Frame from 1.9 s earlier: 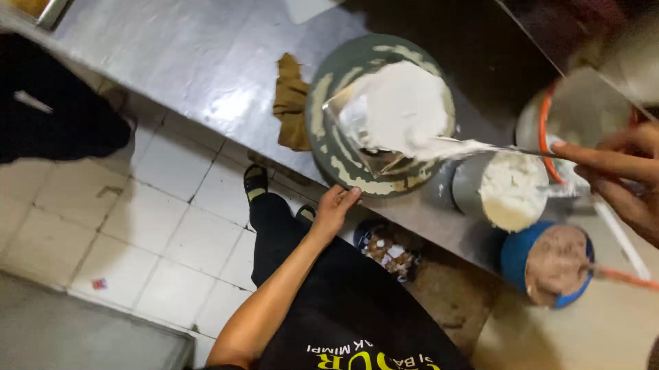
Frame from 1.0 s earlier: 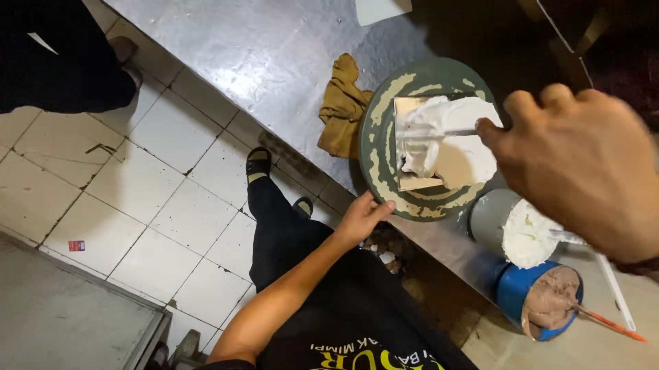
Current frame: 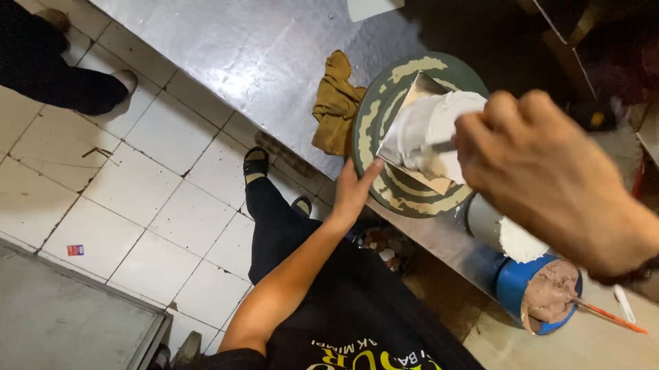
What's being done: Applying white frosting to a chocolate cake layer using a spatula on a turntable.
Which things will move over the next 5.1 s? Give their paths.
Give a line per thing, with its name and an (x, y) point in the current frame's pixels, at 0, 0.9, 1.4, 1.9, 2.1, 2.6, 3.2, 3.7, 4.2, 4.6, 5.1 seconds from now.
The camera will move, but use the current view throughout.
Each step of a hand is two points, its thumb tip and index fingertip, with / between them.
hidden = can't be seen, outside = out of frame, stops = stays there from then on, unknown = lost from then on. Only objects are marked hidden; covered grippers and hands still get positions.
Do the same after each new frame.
green cake turntable: (424, 135) (425, 132) (426, 128) (426, 134) (424, 125) (419, 117) (422, 119) (414, 127) (426, 123) (429, 132) (431, 134)
white frosted cake on a square board: (435, 134) (446, 133) (449, 129) (448, 136) (445, 126) (438, 115) (440, 118) (426, 126) (452, 124) (450, 133) (455, 135)
black-handled icing spatula: (453, 146) (472, 126) (461, 84) (439, 212) (420, 202) (453, 206) (534, 245) (538, 324) (478, 102) (460, 147) (485, 139)
left hand: (382, 164)/(376, 160) (381, 176)/(384, 167) (387, 182)/(391, 179) (359, 168)/(363, 155) (363, 177)/(370, 171) (369, 184)/(374, 174) (359, 179)/(365, 177) (349, 175)/(354, 168) (378, 182)/(381, 166) (375, 176)/(381, 167) (374, 177)/(382, 169)
right hand: (487, 154)/(502, 139) (499, 144)/(490, 115) (496, 92)/(484, 70) (454, 239)/(458, 229) (435, 233)/(438, 226) (462, 225)/(466, 219) (530, 271)/(526, 270) (541, 360)/(538, 354) (539, 128)/(501, 90) (495, 159)/(504, 133) (531, 158)/(510, 131)

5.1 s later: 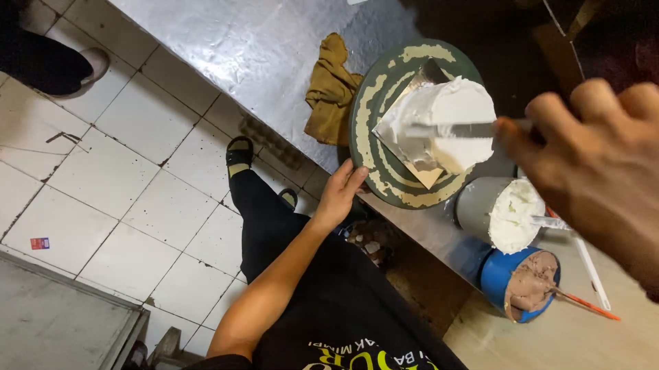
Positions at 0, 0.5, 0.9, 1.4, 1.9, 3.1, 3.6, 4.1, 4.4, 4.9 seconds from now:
green cake turntable: (421, 123) (424, 121) (422, 118) (419, 115) (418, 116) (387, 105) (389, 99) (421, 116) (417, 118) (411, 122)
white frosted cake on a square board: (445, 124) (448, 123) (443, 120) (444, 117) (442, 118) (398, 101) (390, 88) (427, 109) (425, 117) (413, 120)
black-handled icing spatula: (484, 129) (480, 119) (461, 132) (457, 138) (459, 119) (496, 230) (486, 277) (478, 242) (472, 163) (459, 166)
left hand: (364, 169)/(371, 161) (369, 175)/(374, 168) (376, 182)/(381, 170) (372, 175)/(375, 160) (371, 175)/(375, 167) (309, 114)/(314, 113) (317, 116)/(315, 103) (370, 68)/(378, 39) (398, 58)/(410, 42) (396, 54)/(396, 49)
right hand: (532, 149)/(510, 121) (536, 136)/(506, 100) (509, 152)/(512, 129) (497, 150)/(513, 132) (506, 135)/(514, 116) (471, 266)/(493, 249) (483, 307)/(477, 302) (446, 268)/(451, 265) (431, 183)/(438, 178) (424, 175)/(422, 175)

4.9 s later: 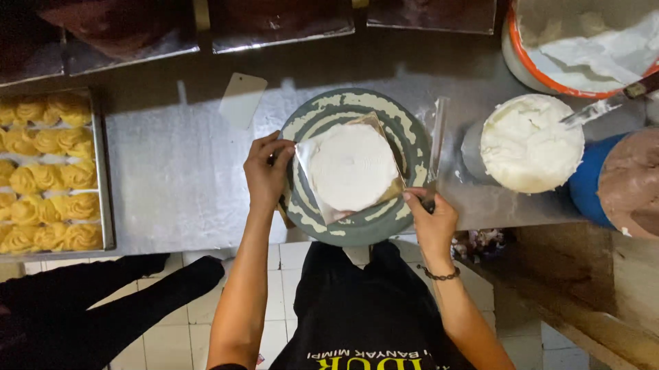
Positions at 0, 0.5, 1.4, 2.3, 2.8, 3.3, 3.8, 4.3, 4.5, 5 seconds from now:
green cake turntable: (355, 166) (346, 150) (344, 147) (345, 142) (345, 144) (346, 144) (346, 141) (355, 146) (355, 145) (349, 146)
white frosted cake on a square board: (351, 168) (345, 145) (340, 140) (342, 131) (342, 137) (343, 136) (344, 132) (352, 139) (349, 139) (344, 141)
black-handled icing spatula: (436, 154) (428, 177) (410, 185) (408, 188) (397, 188) (394, 184) (395, 186) (386, 226) (501, 169) (576, 246)
left hand: (290, 150)/(290, 144) (305, 211)/(306, 218) (355, 232)/(356, 219) (337, 218)/(344, 220) (369, 226)/(375, 223) (353, 217)/(359, 220) (391, 232)/(395, 226) (373, 231)/(372, 219) (341, 227)/(343, 214) (342, 224)/(343, 209)
right hand: (407, 194)/(408, 192) (461, 223)/(459, 197) (455, 234)/(444, 213) (450, 235)/(439, 213) (440, 237)/(429, 214) (440, 237)/(428, 214) (438, 236)/(426, 213) (425, 260)/(410, 231) (495, 231)/(500, 203) (593, 310)/(601, 278)

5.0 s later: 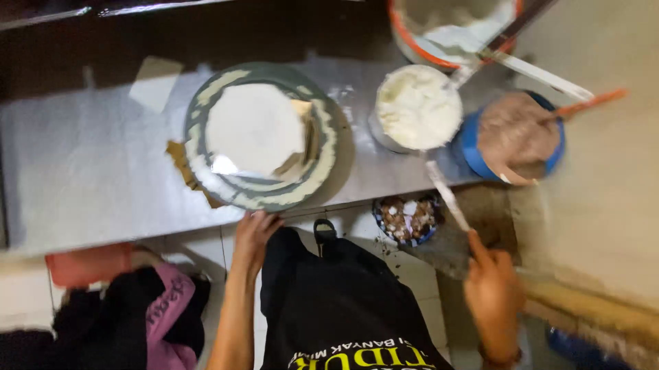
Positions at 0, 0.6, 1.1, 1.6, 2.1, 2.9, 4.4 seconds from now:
green cake turntable: (262, 137) (292, 127) (285, 130) (281, 127) (255, 133) (264, 131) (257, 132)
white frosted cake on a square board: (255, 131) (304, 113) (295, 114) (295, 111) (266, 116) (277, 112) (269, 114)
black-handled icing spatula: (455, 211) (235, 117) (201, 146) (210, 154) (205, 158) (207, 160) (213, 156)
left hand: (256, 212)/(259, 200) (275, 198)/(279, 183) (315, 207)/(319, 189) (278, 194)/(294, 190) (220, 188)/(225, 170) (283, 200)/(289, 184) (226, 190)/(224, 176)
right hand: (472, 263)/(473, 234) (276, 107)/(242, 96) (214, 133)/(199, 117) (226, 139)/(214, 123) (219, 140)/(208, 127) (221, 142)/(212, 128) (228, 142)/(215, 128)

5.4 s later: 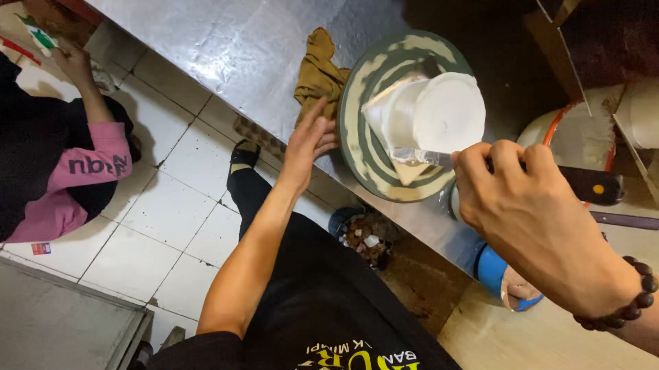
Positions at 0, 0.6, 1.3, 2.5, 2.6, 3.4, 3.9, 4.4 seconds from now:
green cake turntable: (408, 116) (403, 112) (403, 102) (410, 100) (409, 101) (416, 103) (411, 102) (403, 91)
white frosted cake on a square board: (437, 116) (432, 114) (410, 90) (418, 92) (417, 92) (424, 93) (422, 92) (409, 80)
black-handled icing spatula: (451, 159) (463, 170) (507, 250) (460, 192) (458, 184) (429, 199) (410, 204) (484, 257)
left hand: (321, 119)/(323, 100) (323, 147)/(330, 141) (333, 133)/(345, 134) (338, 110)/(338, 93) (337, 106)/(337, 90) (344, 152)/(345, 152) (338, 126)/(343, 123) (329, 118)/(333, 112)
right hand: (498, 174)/(504, 157) (513, 193)/(514, 175) (484, 280)/(505, 263) (459, 216)/(461, 210) (457, 208)/(457, 202) (431, 221)/(432, 210) (414, 228)/(414, 218) (452, 293)/(480, 275)

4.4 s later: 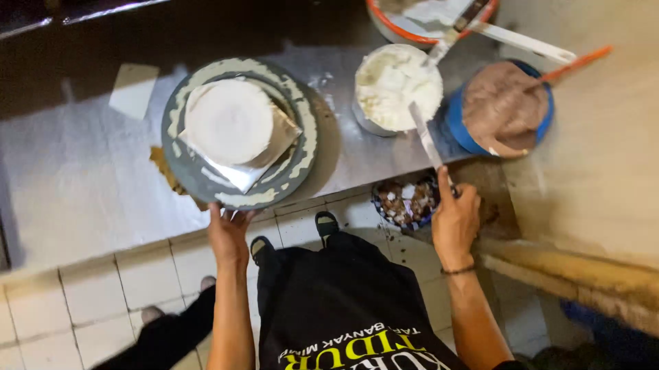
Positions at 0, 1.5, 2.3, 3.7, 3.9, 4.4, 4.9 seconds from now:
green cake turntable: (241, 134) (258, 138) (257, 136) (265, 140) (265, 140) (263, 145) (257, 144)
white frosted cake on a square board: (234, 125) (257, 128) (258, 127) (265, 130) (265, 131) (261, 138) (252, 135)
black-handled icing spatula: (430, 149) (320, 202) (333, 199) (304, 147) (297, 151) (390, 182) (392, 189)
left hand: (213, 207)/(226, 194) (249, 208)/(257, 206) (230, 205)/(240, 204) (225, 198)/(233, 191) (225, 198)/(233, 189) (207, 214)/(228, 206) (202, 197)/(207, 189)
right hand: (447, 202)/(441, 167) (334, 223)/(339, 214) (355, 234)/(354, 217) (330, 196)/(318, 167) (324, 200)/(312, 170) (400, 203)/(405, 186) (400, 245)/(398, 214)

